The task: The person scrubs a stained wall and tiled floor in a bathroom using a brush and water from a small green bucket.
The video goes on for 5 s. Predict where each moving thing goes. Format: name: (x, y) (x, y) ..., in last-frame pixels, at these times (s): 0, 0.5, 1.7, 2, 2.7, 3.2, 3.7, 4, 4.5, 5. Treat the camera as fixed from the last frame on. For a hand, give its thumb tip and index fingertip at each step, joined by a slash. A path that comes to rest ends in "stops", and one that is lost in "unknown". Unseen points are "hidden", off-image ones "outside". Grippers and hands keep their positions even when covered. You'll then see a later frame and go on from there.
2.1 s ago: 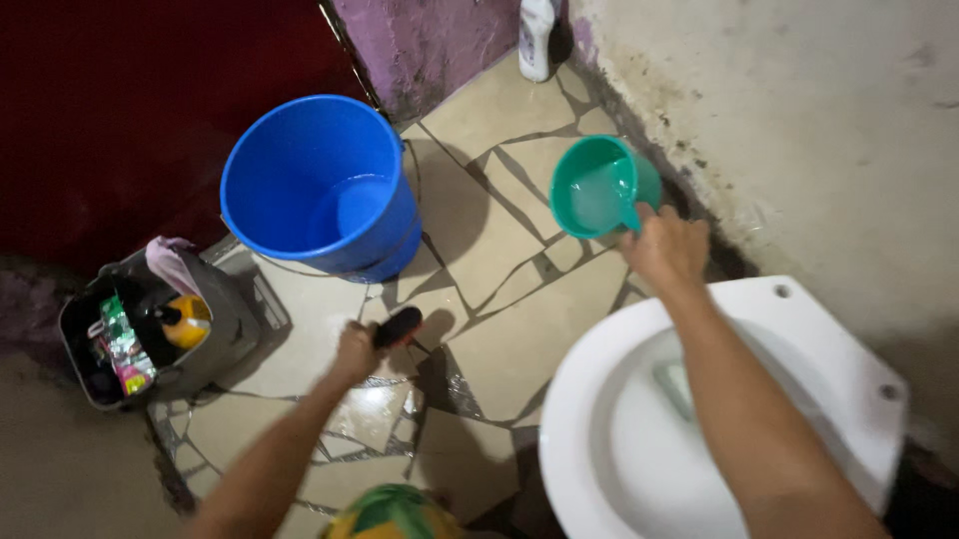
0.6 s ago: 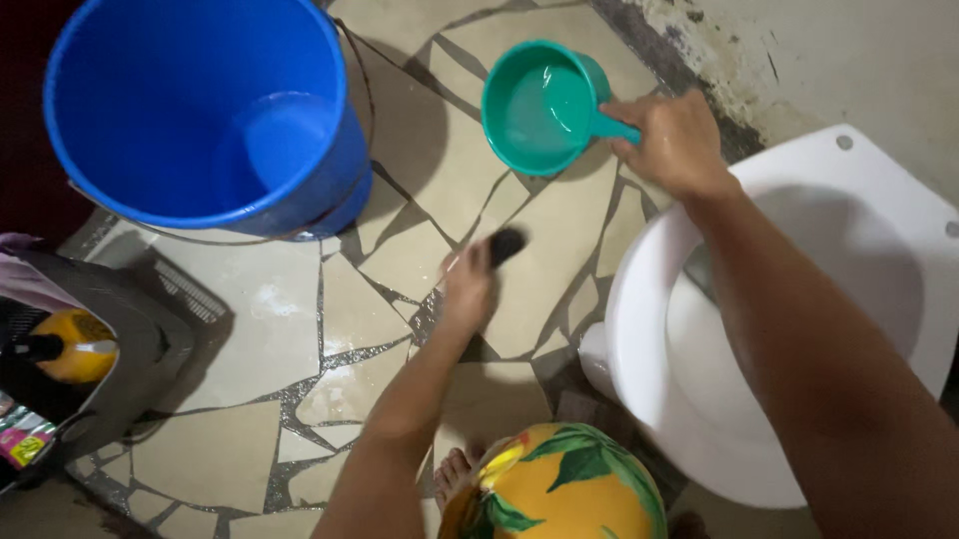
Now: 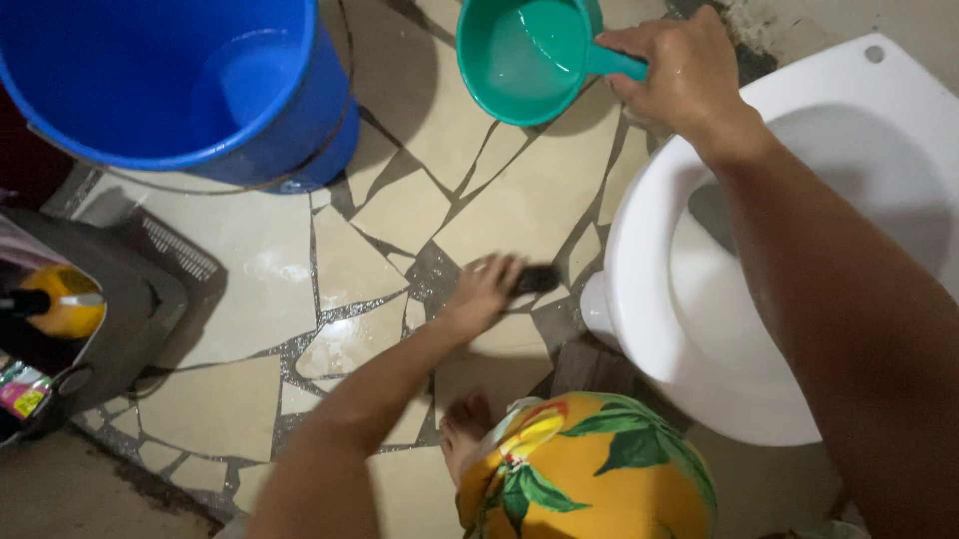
green plastic dipper: (530, 52) (532, 59) (526, 62) (519, 68) (524, 51) (488, 104) outside outside outside (234, 115)
black scrub brush: (520, 280) (526, 293) (353, 226) (303, 294) (420, 257) (391, 205) (389, 212) (368, 206) (295, 193) (295, 193)
large blue bucket: (183, 78) (183, 78) (183, 78) (183, 78) (183, 78) (183, 78) (183, 78) (183, 78) (130, 81) (205, 79)
left hand: (504, 303)/(518, 257) (504, 305)/(526, 270) (358, 243)/(344, 213) (326, 306)/(303, 297) (438, 270)/(417, 238) (409, 225)/(383, 195) (401, 227)/(380, 188) (387, 201)/(371, 166) (245, 171)/(217, 127) (315, 206)/(306, 166)
right hand: (615, 82)/(609, 47) (616, 80)/(614, 40) (609, 86)/(605, 54) (597, 105)/(595, 66) (604, 97)/(595, 71) (554, 133)/(536, 104) outside/(608, 8) outside (290, 37)/outside (289, 150)/(294, 152)

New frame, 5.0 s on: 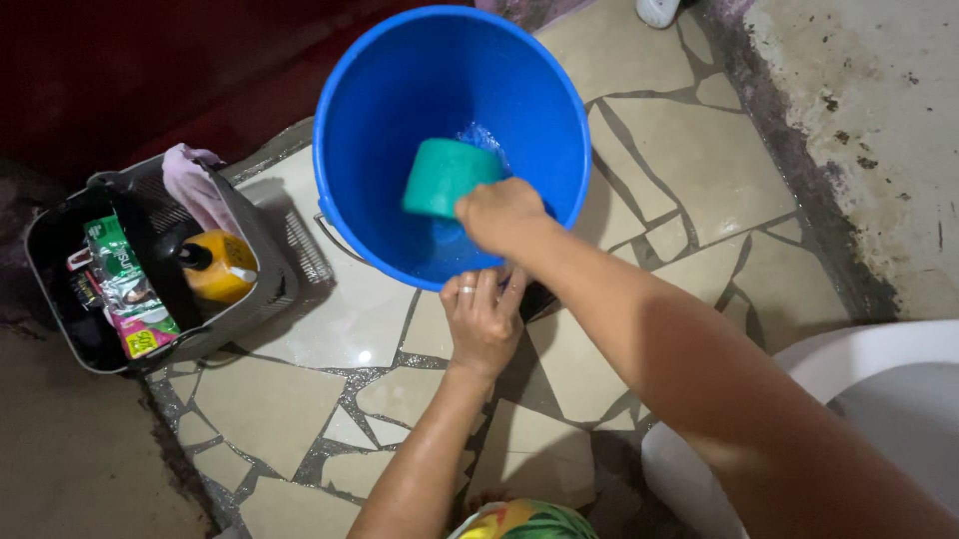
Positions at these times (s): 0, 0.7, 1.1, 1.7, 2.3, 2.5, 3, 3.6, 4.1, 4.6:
green plastic dipper: (451, 178) (572, 78) (658, 195) (667, 249) (756, 182) (826, 73) outside (874, 71) outside (820, 22)
large blue bucket: (451, 147) (393, 117) stops
left hand: (505, 288)/(522, 258) (498, 222)/(493, 191) (620, 229)/(627, 228) (629, 280)/(606, 240) (711, 210)/(685, 195) (711, 222)/(656, 195) (657, 253)/(611, 221) (634, 257)/(589, 231) (615, 263)/(575, 234) (604, 267)/(573, 242)
right hand: (482, 223)/(481, 223) (658, 187)/(664, 148) (686, 310)/(704, 279) (645, 275)/(643, 262) (811, 261)/(813, 218) (931, 71)/(940, 36) outside outside outside (902, 16)/outside

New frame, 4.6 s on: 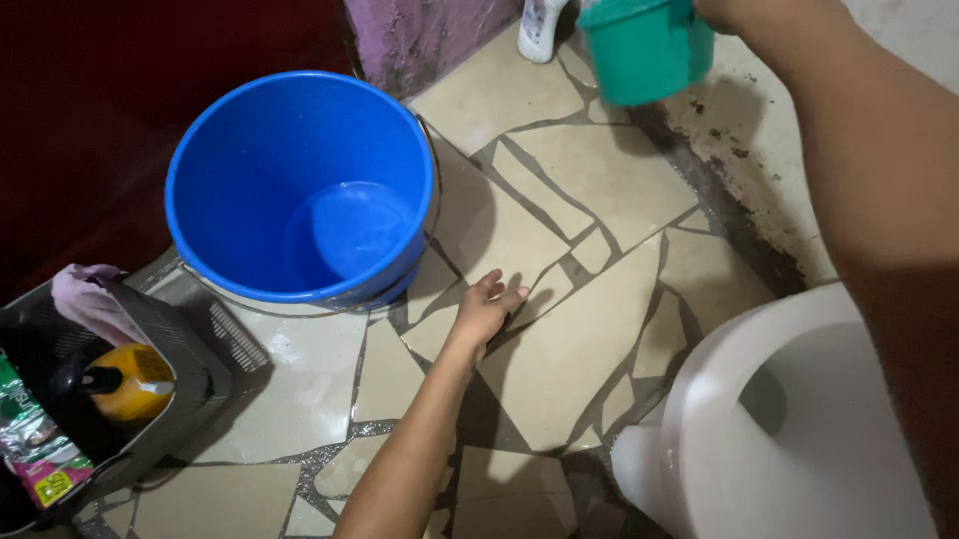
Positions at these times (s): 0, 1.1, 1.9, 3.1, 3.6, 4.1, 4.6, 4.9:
green plastic dipper: (646, 48) (614, 137) (652, 125) (729, 119) (731, 104) (722, 114) (710, 137) (700, 149)
black scrub brush: hidden (491, 333) (475, 316) (567, 197) (684, 271) (632, 250) (622, 234) (553, 239)
left hand: (524, 291)/(497, 272) (497, 358)/(475, 310) (480, 329)/(453, 317) (546, 215)/(545, 223) (671, 268)/(674, 262) (605, 244)/(618, 258) (615, 248)/(601, 238) (548, 245)/(533, 238)
right hand: (705, 34)/(729, 13) (669, 127)/(677, 98) (712, 147)/(735, 123) (749, 185)/(772, 184) (751, 171)/(772, 165) (745, 177)/(765, 175) (741, 183)/(767, 176) (734, 192)/(762, 179)

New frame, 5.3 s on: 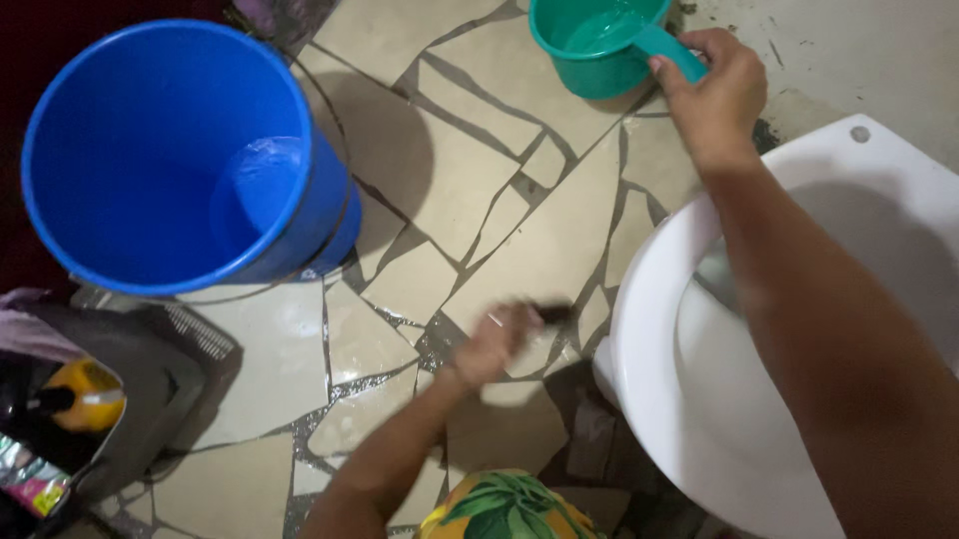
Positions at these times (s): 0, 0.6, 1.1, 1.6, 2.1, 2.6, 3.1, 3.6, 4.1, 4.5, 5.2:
green plastic dipper: (599, 33) (591, 28) (585, 28) (570, 31) (566, 32) outside outside outside outside (115, 111) (214, 74)
black scrub brush: (535, 316) (457, 300) (382, 205) (492, 305) (492, 305) (492, 305) (492, 305) (494, 287) (310, 249) (166, 288) (177, 264)
large blue bucket: (187, 160) (187, 160) (187, 160) (187, 160) (196, 171) (293, 64) outside outside stops
left hand: (515, 309)/(511, 282) (452, 308)/(455, 302) (402, 231)/(396, 203) (398, 281)/(365, 269) (243, 241)/(259, 221) (310, 145)/(321, 137) (436, 60)/(393, 85) (516, 316)/(492, 269) (319, 254)/(295, 235) (194, 286)/(142, 286) (197, 267)/(158, 248)
right hand: (657, 67)/(681, 45) (651, 69)/(673, 42) (650, 69)/(673, 42) (637, 69)/(658, 45) (631, 71)/(656, 48) (671, 36)/(703, 20) (702, 6)/outside outside (593, 30)/(603, 34) (190, 107)/(193, 72) (252, 102)/(257, 82)

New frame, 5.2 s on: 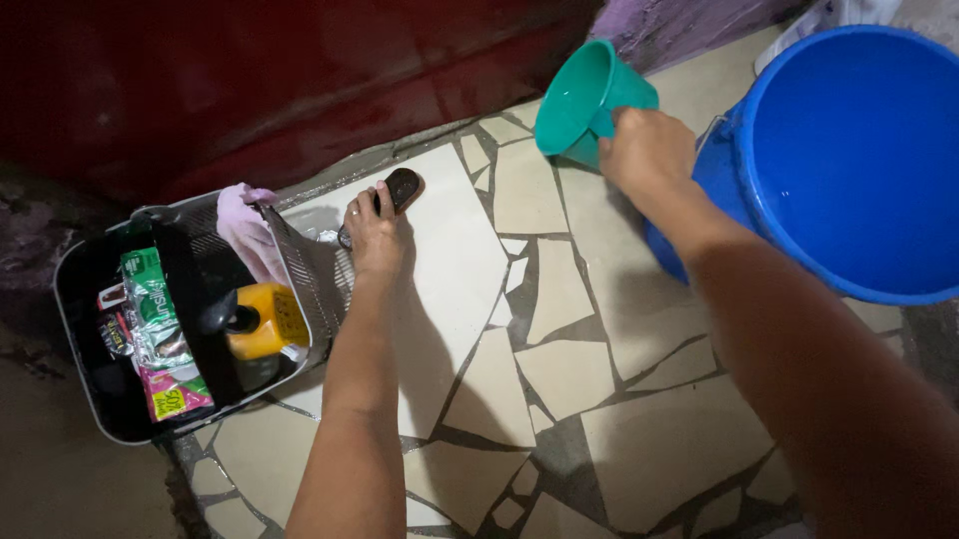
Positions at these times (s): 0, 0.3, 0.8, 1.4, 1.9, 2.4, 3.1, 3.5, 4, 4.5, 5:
green plastic dipper: (593, 103) (580, 108) (600, 151) (625, 213) (649, 111) (626, 74) (631, 80) (631, 81) (626, 84) (622, 92) (612, 102)
black scrub brush: (381, 207) (379, 200) (494, 186) (476, 154) (496, 163) (530, 240) (541, 180) (538, 215) (378, 188) (501, 222) (504, 358)
left hand: (394, 220)/(379, 185) (393, 214)/(378, 179) (525, 186)/(522, 153) (500, 158)/(485, 135) (527, 174)/(524, 142) (525, 233)/(533, 245) (549, 178)/(553, 167) (532, 224)/(537, 209) (405, 192)/(397, 181) (499, 226)/(504, 209) (501, 338)/(495, 335)
right hand: (605, 144)/(620, 132) (594, 156)/(603, 136) (637, 228)/(656, 199) (670, 312)/(684, 287) (706, 224)/(706, 231) (708, 163)/(725, 138) (709, 163)/(720, 145) (711, 164)/(725, 144) (715, 159)/(728, 145) (717, 158)/(734, 150) (713, 167)/(728, 153)

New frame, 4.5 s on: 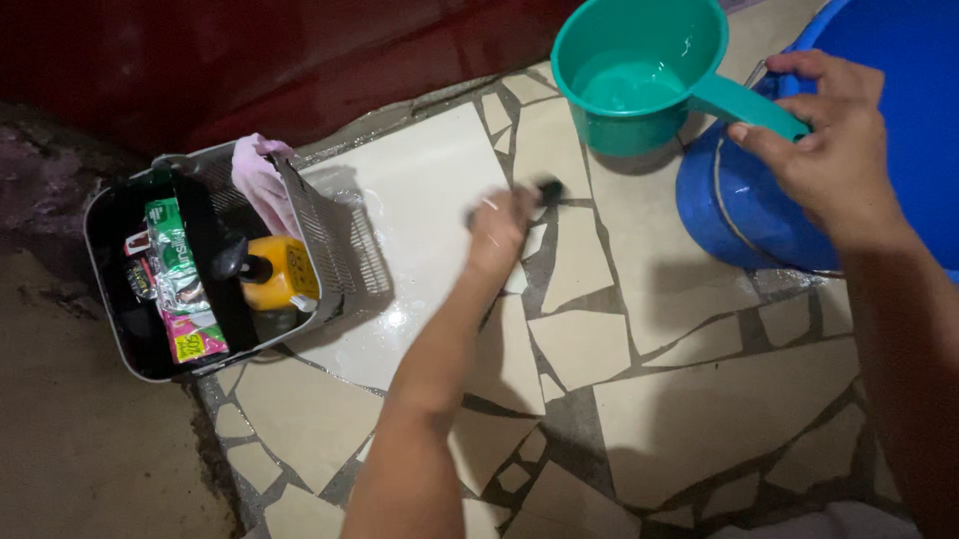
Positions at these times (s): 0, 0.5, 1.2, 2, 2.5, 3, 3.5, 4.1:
green plastic dipper: (638, 70) (628, 81) (627, 85) (612, 98) (611, 102) (609, 99) (502, 225) (394, 445)
black scrub brush: (515, 205) (512, 341) (507, 391) (514, 258) (673, 357) (441, 293) (361, 355) (349, 483)
left hand: (514, 209)/(519, 192) (510, 322)/(504, 319) (511, 393)/(522, 370) (514, 259)/(522, 248) (663, 354)/(692, 339) (454, 306)/(444, 293) (388, 365)/(379, 346) (363, 504)/(350, 466)
right hand: (737, 141)/(757, 133) (733, 151)/(752, 135) (726, 148)/(747, 136) (718, 148)/(742, 140) (712, 154)/(738, 147) (711, 156)/(737, 150) (588, 265)/(601, 239) (483, 469)/(485, 436)

